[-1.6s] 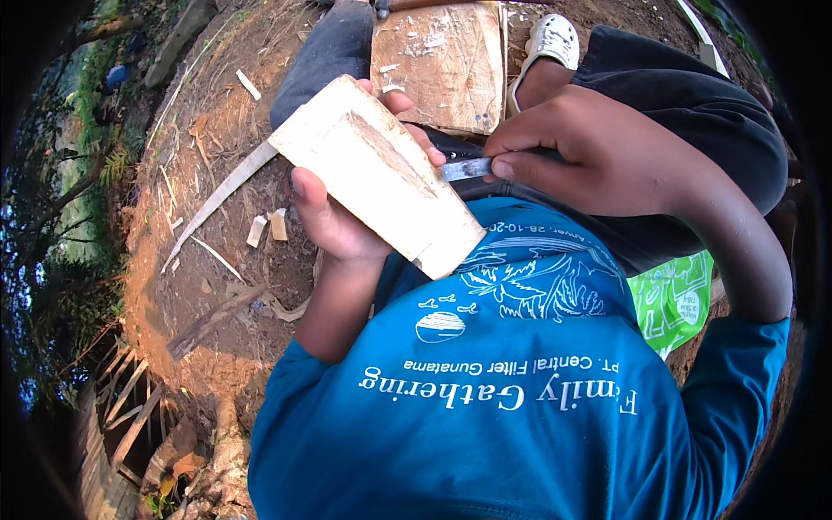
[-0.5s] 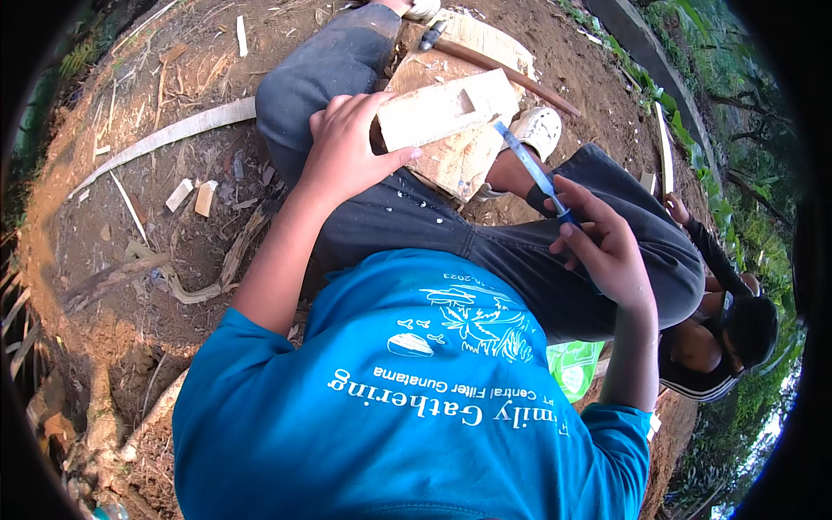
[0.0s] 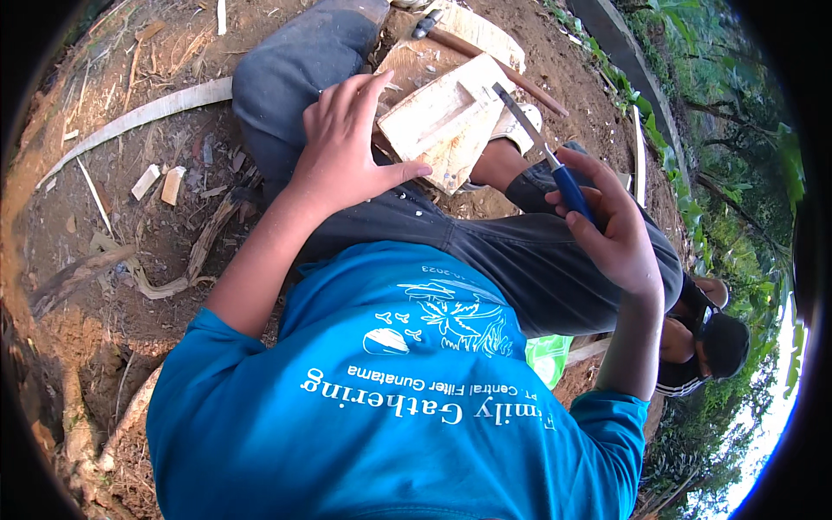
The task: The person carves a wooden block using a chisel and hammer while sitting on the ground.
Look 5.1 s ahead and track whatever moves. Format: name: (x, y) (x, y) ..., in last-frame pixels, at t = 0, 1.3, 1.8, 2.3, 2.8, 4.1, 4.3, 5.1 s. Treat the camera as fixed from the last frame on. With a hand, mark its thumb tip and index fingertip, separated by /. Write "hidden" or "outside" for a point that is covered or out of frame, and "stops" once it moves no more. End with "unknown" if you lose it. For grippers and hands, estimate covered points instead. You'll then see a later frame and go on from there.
pale wooden block with carved recess: (442, 108) (469, 116) (491, 123) (501, 103) (505, 106) (489, 98) (495, 98) (489, 93)
blue-handled chisel: (556, 169) (550, 89) (524, 92) (566, 116) (571, 125) (570, 116) (566, 116) (539, 92)
left hand: (423, 167)/(389, 72) (460, 142)/(465, 81) (477, 124)/(476, 107) (481, 130)/(484, 114) (482, 136)/(487, 109) (480, 119)/(485, 108) (471, 123)/(475, 112) (471, 119)/(476, 105)
right hand: (575, 215)/(566, 155) (591, 71)/(590, 86) (562, 91)/(559, 89) (605, 100)/(589, 99) (611, 129)/(596, 118) (610, 108)/(593, 107) (604, 108)/(590, 108) (582, 88)/(561, 60)

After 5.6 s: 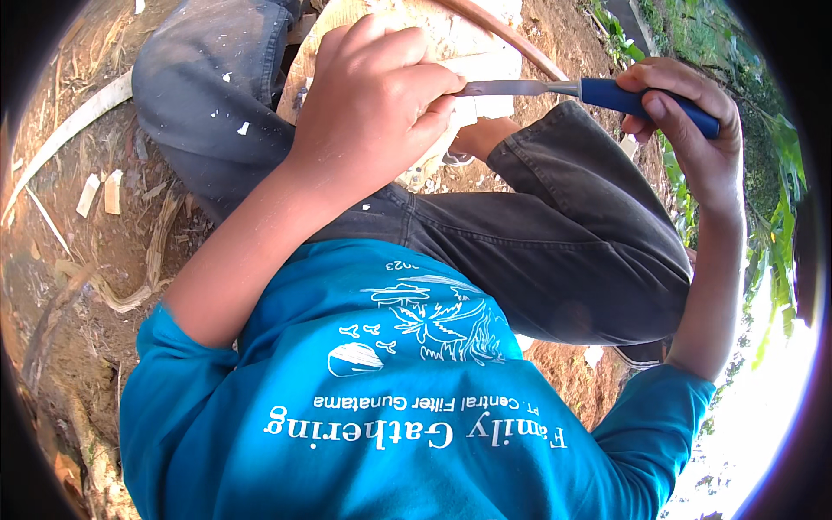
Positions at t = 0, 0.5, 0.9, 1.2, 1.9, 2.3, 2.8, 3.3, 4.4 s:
pale wooden block with carved recess: (476, 71) (491, 78) (482, 73) (469, 73) (474, 81) (470, 75) (477, 77) (458, 80) (475, 78)
blue-handled chisel: (582, 90) (593, 97) (582, 86) (540, 85) (593, 124) (582, 107) (584, 98) (525, 99) (571, 90)
left hand: (442, 99)/(453, 84) (443, 102)/(461, 88) (442, 100)/(455, 86) (426, 104)/(444, 85) (451, 116)/(464, 96) (453, 111)/(455, 96) (452, 119)/(455, 99) stops
right hand: (652, 100)/(633, 69) (681, 106)/(657, 76) (669, 90)/(644, 55) (620, 80)/(592, 61) (697, 181)/(684, 111) (687, 118)/(669, 69) (669, 98)/(645, 67) (596, 88)/(566, 67) (645, 83)/(618, 69)

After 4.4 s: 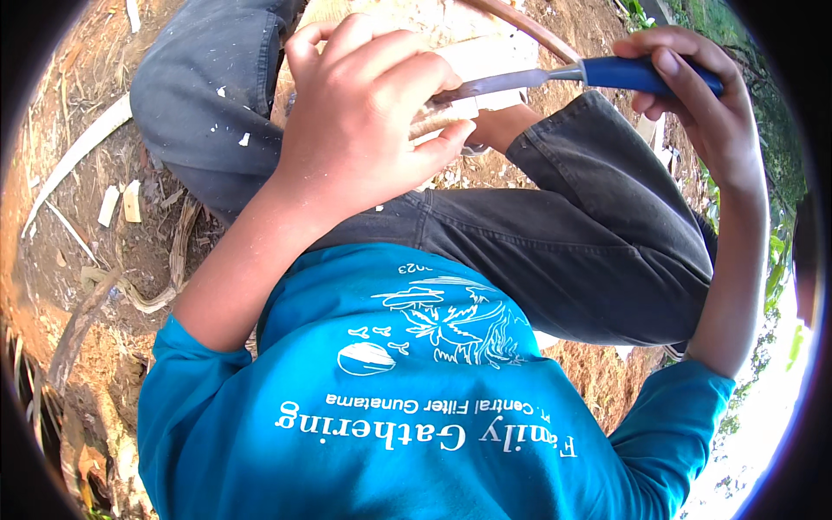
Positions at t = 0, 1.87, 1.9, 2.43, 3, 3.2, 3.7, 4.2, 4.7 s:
pale wooden block with carved recess: (471, 68) (414, 95) (413, 96) (400, 98) (398, 92) (398, 93) (397, 93) (398, 94) (404, 95)
blue-handled chisel: (582, 71) (561, 68) (558, 69) (512, 217) (529, 53) (529, 44) (503, 199) (622, 122) (504, 33)
left hand: (454, 121)/(445, 92) (366, 142)/(367, 62) (367, 142)/(367, 62) (363, 137)/(361, 55) (378, 135)/(364, 56) (377, 136)/(366, 59) (374, 134)/(358, 58) (375, 129)/(360, 58) (379, 131)/(367, 56)
right hand: (665, 61)/(633, 44) (671, 112)/(656, 76) (666, 111)/(652, 75) (564, 304)/(587, 252) (688, 37)/(663, 17) (663, 28)/(645, 11) (570, 223)/(571, 202) unknown

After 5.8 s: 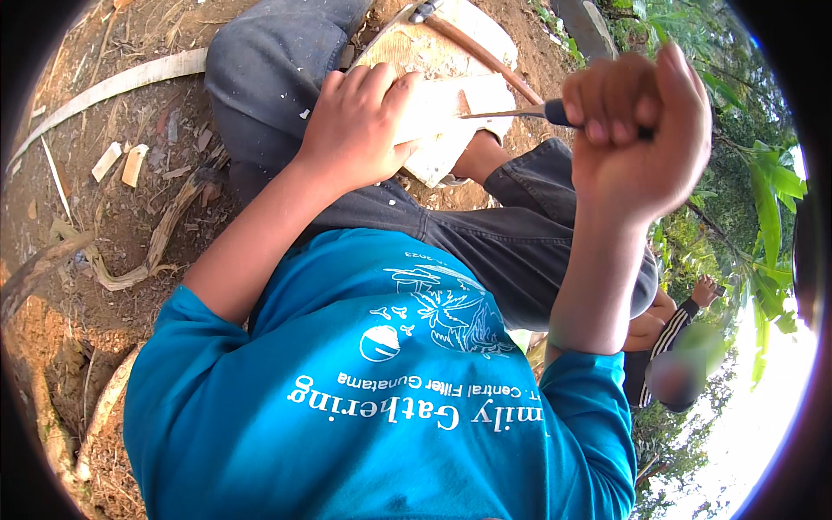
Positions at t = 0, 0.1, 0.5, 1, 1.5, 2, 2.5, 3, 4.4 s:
blue-handled chisel: (549, 112) (521, 90) (521, 74) (495, 95) (540, 162) (504, 89) (504, 109) (528, 178) (491, 162)
left hand: (406, 135)/(418, 76) (407, 136)/(419, 78) (409, 136)/(421, 78) (405, 140)/(419, 81) (410, 132)/(416, 74) (412, 140)/(417, 79) (407, 139)/(421, 79) (408, 136)/(408, 77) (401, 142)/(398, 87)
right hand: (678, 59)/(655, 120) outside/(618, 56) outside/(611, 41) outside/(553, 41) (656, 185)/(625, 210) outside/(608, 55) (612, 50)/(605, 109) (641, 216)/(606, 238) (578, 182)/(559, 219)

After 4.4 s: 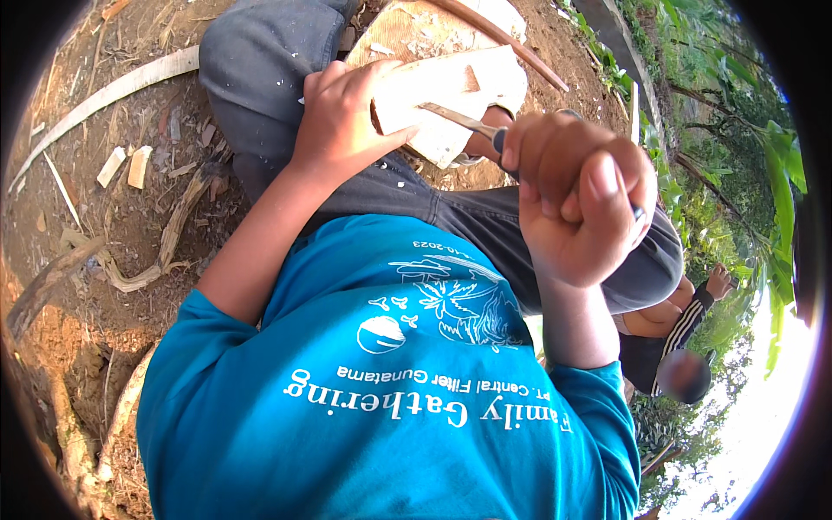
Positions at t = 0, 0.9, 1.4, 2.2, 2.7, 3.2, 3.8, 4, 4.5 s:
pale wooden block with carved recess: (442, 91) (432, 91) (441, 90) (450, 97) (441, 103) (442, 104) (446, 108) (444, 107) (440, 95)
blue-handled chisel: (501, 139) (470, 58) (489, 147) (602, 194) (610, 185) (574, 133) (546, 114) (570, 135) (561, 189)
left hand: (407, 123)/(400, 65) (413, 127)/(399, 65) (407, 123)/(401, 66) (433, 51)/(504, 56) (399, 105)/(449, 62) (402, 109)/(448, 61) (428, 125)/(449, 63) (405, 112)/(451, 65) (408, 116)/(453, 48)
right hand: (599, 160)/(579, 201) outside/(583, 14) (597, 202)/(568, 233) (733, 230)/(694, 252) (734, 236)/(691, 243) (699, 115)/(678, 173) (651, 87)/(627, 149) (682, 162)/(652, 204) (640, 249)/(610, 256)

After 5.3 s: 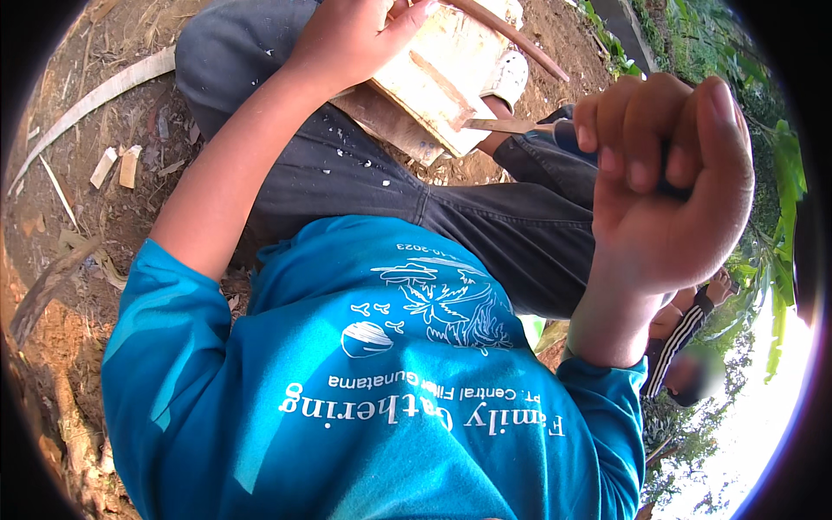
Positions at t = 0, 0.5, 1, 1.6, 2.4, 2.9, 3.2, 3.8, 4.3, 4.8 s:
pale wooden block with carved recess: (422, 88) (422, 94) (418, 83) (415, 88) (406, 82) (422, 66) (417, 48) (430, 76) stops
blue-handled chisel: (559, 131) (536, 146) (530, 185) (576, 179) (595, 173) (610, 194) (617, 202) (617, 200) (630, 153) (641, 160)
left hand: (431, 0)/outside outside outside outside outside (402, 98)/(409, 35) (409, 67)/(385, 56) (421, 111)/(403, 44) stops
right hand: (719, 95)/(688, 168) (679, 137)/(643, 207) (637, 238)/(596, 253) (688, 170)/(612, 197) (704, 260)/(658, 258) (685, 227)/(672, 231) (692, 240)/(679, 239) (706, 220)/(680, 220) (749, 158)/(701, 175) (759, 128)/(697, 145)

